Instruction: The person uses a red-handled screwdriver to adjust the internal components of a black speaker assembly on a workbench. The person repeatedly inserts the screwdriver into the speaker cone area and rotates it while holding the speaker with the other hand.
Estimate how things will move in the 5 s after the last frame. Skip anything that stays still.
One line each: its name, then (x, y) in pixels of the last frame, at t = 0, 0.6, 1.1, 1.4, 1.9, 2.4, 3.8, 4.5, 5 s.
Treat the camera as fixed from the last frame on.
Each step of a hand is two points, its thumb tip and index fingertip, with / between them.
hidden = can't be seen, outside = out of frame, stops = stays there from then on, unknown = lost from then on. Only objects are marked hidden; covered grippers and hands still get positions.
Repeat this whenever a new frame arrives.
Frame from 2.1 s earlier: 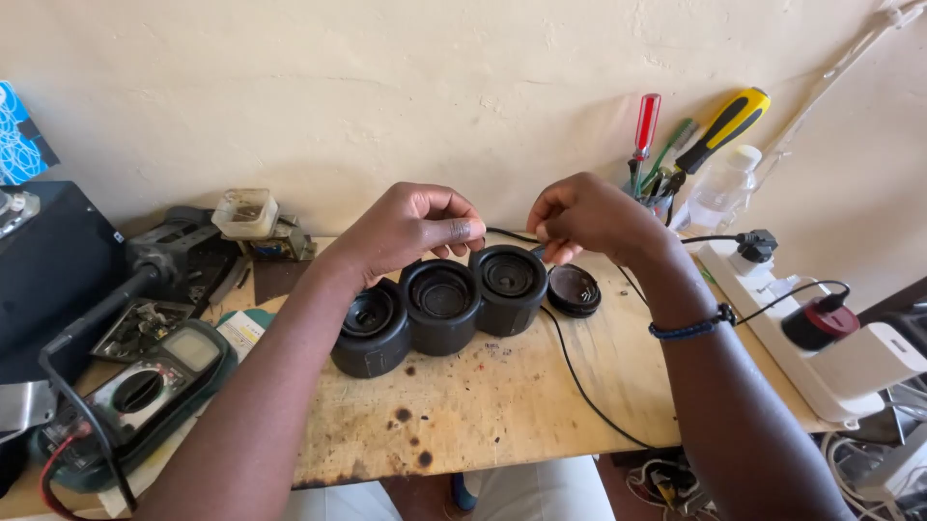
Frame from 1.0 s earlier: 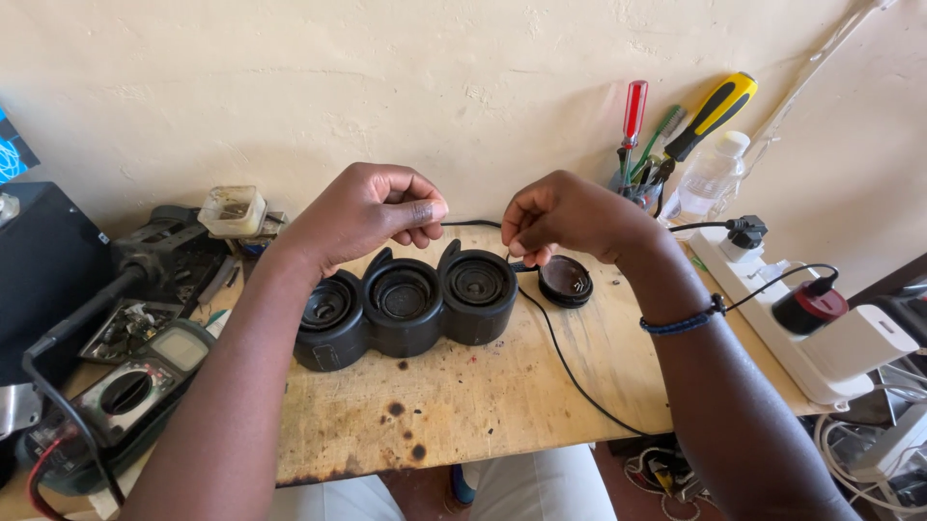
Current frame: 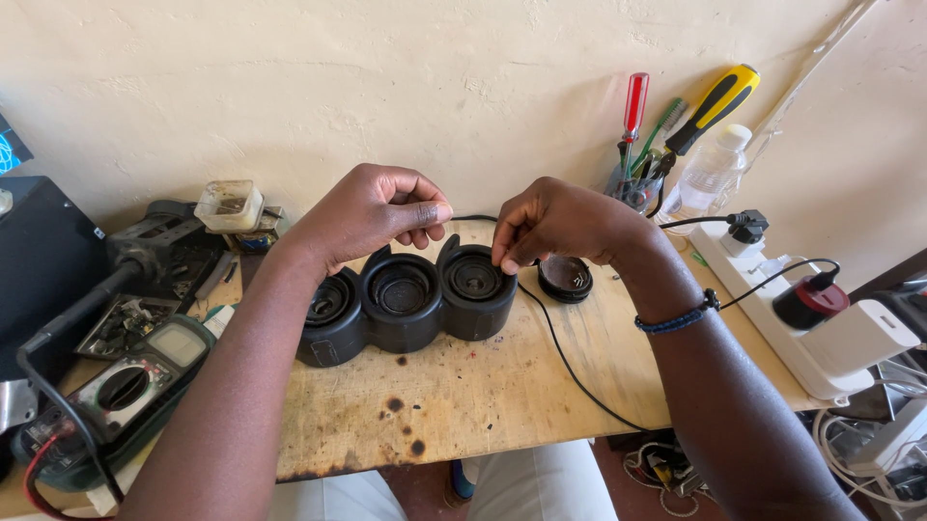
black three-driver speaker assembly: (401, 300) (401, 300) (401, 300) (401, 300) (399, 295) (404, 259) (402, 298) (401, 304) (391, 300)
red-handled screwdriver: (632, 124) (632, 124) (632, 124) (632, 124) (632, 124) (632, 124) (741, 28) (598, 118) (594, 115)
left hand: (443, 213)/(448, 217) (440, 217)/(443, 221) (399, 247)/(396, 255) (396, 246)/(392, 248) (403, 215)/(410, 230) (507, 346)/(513, 362) (463, 259)/(421, 267) (460, 270)/(444, 227) (446, 245)/(389, 227)
right hand: (503, 275)/(493, 258) (490, 244)/(485, 222) (498, 247)/(497, 249) (490, 245)/(492, 245) (519, 285)/(511, 282) (531, 240)/(521, 237) (718, 23)/(745, 16) (576, 121)/(618, 79) (588, 100)/(624, 66)

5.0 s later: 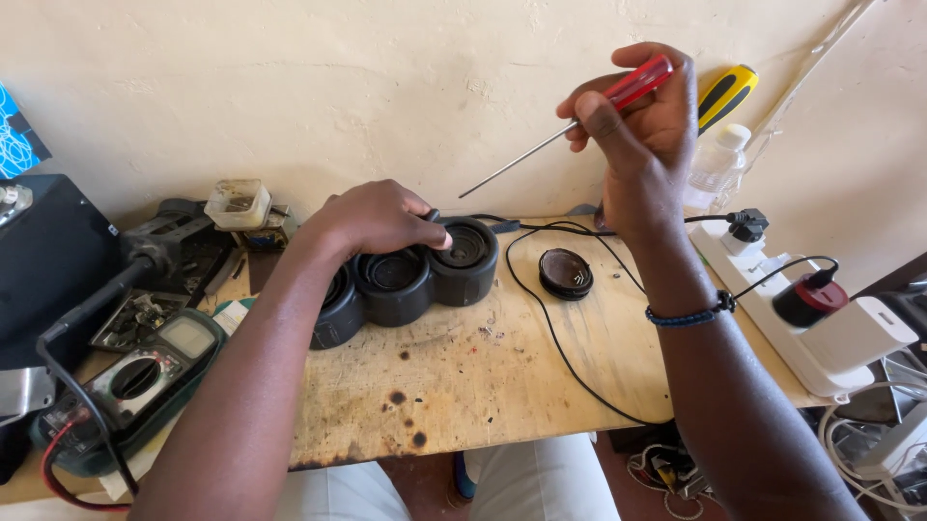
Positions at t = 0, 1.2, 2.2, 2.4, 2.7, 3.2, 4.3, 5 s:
black three-driver speaker assembly: (394, 282) (365, 271) (356, 279) (356, 281) (360, 271) (368, 252) (364, 247) (365, 245)
red-handled screwdriver: (591, 113) (484, 183) (474, 211) (472, 215) (473, 209) (565, 136) (530, 187) (533, 191)
left hand: (449, 241)/(393, 223) (425, 250)/(407, 201) (421, 247)/(418, 213) (419, 246)/(417, 215) (424, 237)/(421, 201) (423, 218)/(423, 178) stops
right hand: (585, 99)/(619, 66) (469, 204)/(474, 199) (466, 234)/(467, 233) (462, 238)/(465, 236) (464, 226)/(467, 226) (558, 96)/(544, 116) (511, 182)/(528, 139) (518, 183)/(534, 143)

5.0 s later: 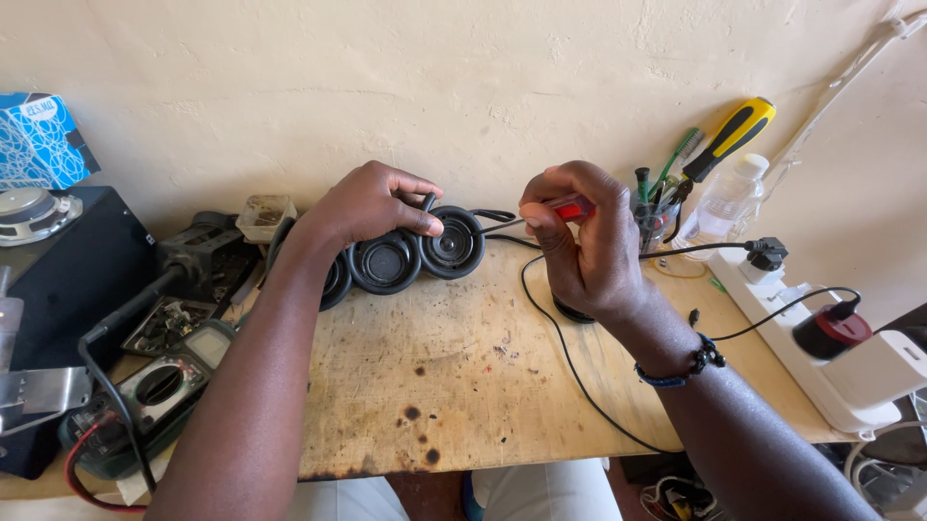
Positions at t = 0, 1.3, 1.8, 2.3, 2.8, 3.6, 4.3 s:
red-handled screwdriver: (550, 214) (525, 211) (533, 195) (533, 214) (531, 220) (516, 217) (509, 198)
left hand: (439, 239)/(439, 196) (438, 230)/(433, 195) (425, 223)/(413, 195) (421, 230)/(401, 203) (424, 227)/(405, 203) (420, 226)/(402, 199) (421, 229)/(397, 201)
right hand: (536, 206)/(552, 169) (502, 209)/(516, 187) (515, 183)/(517, 144) (517, 214)/(520, 179) (529, 211)/(515, 190) (521, 202)/(512, 185) (512, 199)/(505, 164)

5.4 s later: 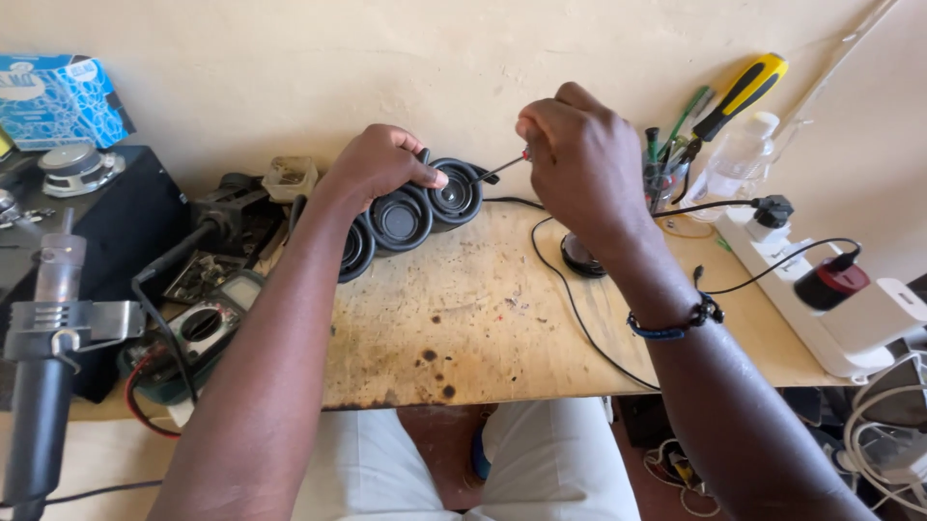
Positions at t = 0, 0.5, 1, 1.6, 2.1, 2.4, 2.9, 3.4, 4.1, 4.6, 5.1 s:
right hand: (537, 116)/(527, 141) (524, 126)/(526, 115) (549, 146)/(512, 134) (537, 115)/(527, 144) (518, 119)/(517, 111) (526, 122)/(524, 118) (520, 122)/(525, 143) (513, 120)/(520, 119) (538, 132)/(506, 125) (538, 129)/(503, 125) (537, 127)/(508, 131)

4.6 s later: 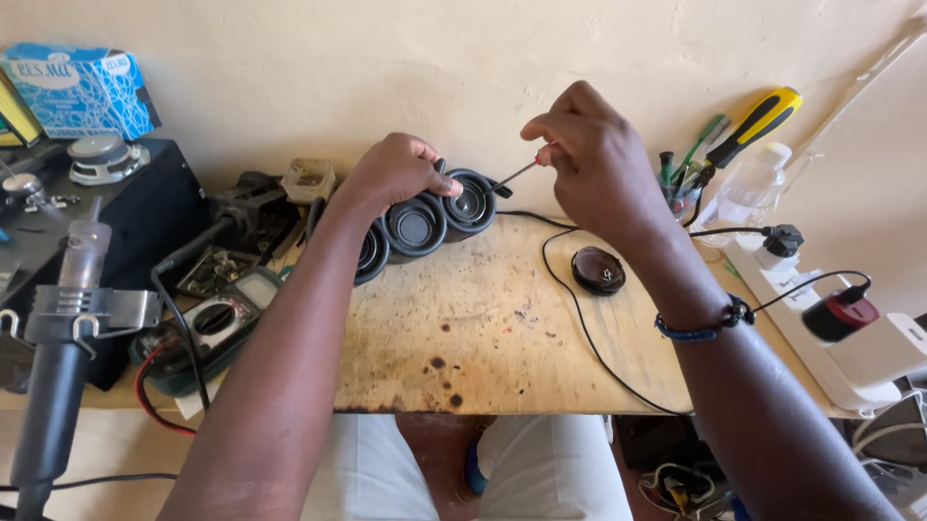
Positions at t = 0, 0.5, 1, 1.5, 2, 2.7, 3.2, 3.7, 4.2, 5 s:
red-handled screwdriver: (542, 158) (540, 155) (536, 156) (535, 154) (535, 160) (538, 157) (543, 152) (632, 128) (608, 173) (623, 142)
left hand: (459, 191)/(439, 162) (459, 190)/(438, 162) (458, 192)/(438, 164) (459, 193)/(439, 165) (460, 191)/(440, 164) (462, 191)/(439, 162) (461, 192)/(438, 163) (464, 193)/(442, 164) (466, 194)/(446, 163) (469, 179)/(464, 163)
right hand: (561, 145)/(527, 139) (560, 143)/(531, 145) (549, 148)/(524, 138) (520, 152)/(526, 116) (532, 133)/(537, 134) (558, 147)/(528, 143) (527, 153)/(534, 115) (641, 95)/(658, 60) (609, 145)/(606, 120) (658, 111)/(662, 106)

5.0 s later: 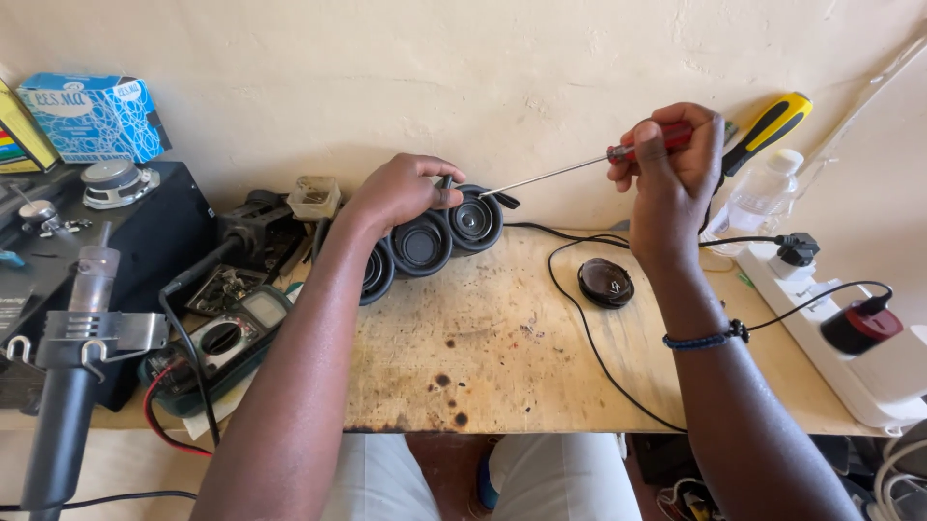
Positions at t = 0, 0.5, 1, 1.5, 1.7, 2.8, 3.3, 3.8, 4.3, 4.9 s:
red-handled screwdriver: (620, 153) (621, 171) (610, 172) (653, 172) (594, 175) (617, 260) (605, 222) (590, 173) (575, 183) (563, 215)
right hand: (654, 123)/(659, 117) (646, 134)/(658, 127) (630, 140)/(642, 126) (661, 132)/(672, 111) (562, 167)/(555, 155) (488, 245)/(488, 244) (519, 184)/(516, 164) (586, 140)/(623, 131) (579, 147)/(609, 142) (542, 195)/(574, 190)

